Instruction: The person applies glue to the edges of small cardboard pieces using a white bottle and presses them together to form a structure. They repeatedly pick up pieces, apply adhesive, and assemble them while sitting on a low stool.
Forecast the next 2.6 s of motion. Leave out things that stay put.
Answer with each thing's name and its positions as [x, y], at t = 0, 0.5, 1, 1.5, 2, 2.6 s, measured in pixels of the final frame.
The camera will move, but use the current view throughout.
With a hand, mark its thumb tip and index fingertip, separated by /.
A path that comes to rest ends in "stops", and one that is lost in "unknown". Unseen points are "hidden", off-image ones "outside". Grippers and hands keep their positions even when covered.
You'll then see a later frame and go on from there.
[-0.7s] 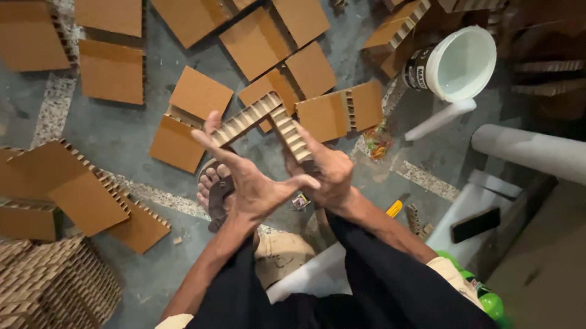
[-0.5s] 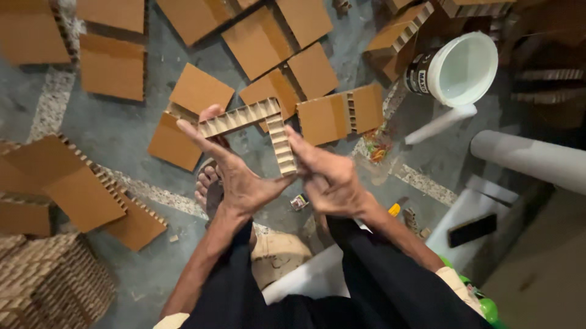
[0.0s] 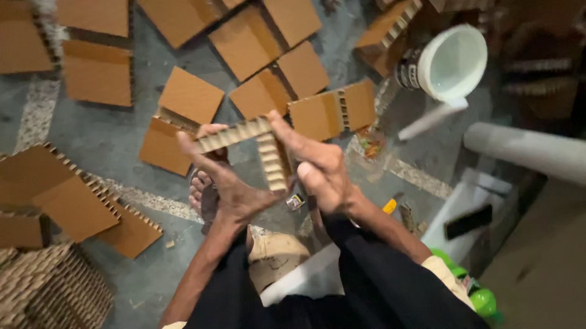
L-shaped honeycomb cardboard piece: [261, 144] [258, 145] [260, 159] [276, 195] [269, 208] [290, 182]
thin yellow rubber band: hidden hidden hidden [339, 157] [308, 157] [340, 156]
left hand: [299, 174]/[179, 137] [288, 183]/[188, 126] [249, 196]/[243, 150] [261, 189]/[304, 140] [201, 183]/[187, 183] [278, 224]/[259, 136]
right hand: [307, 171]/[282, 124] [375, 141]/[379, 131] [370, 137]/[372, 135] [352, 157]/[348, 156] [317, 158]/[312, 146] [345, 131]/[343, 110]

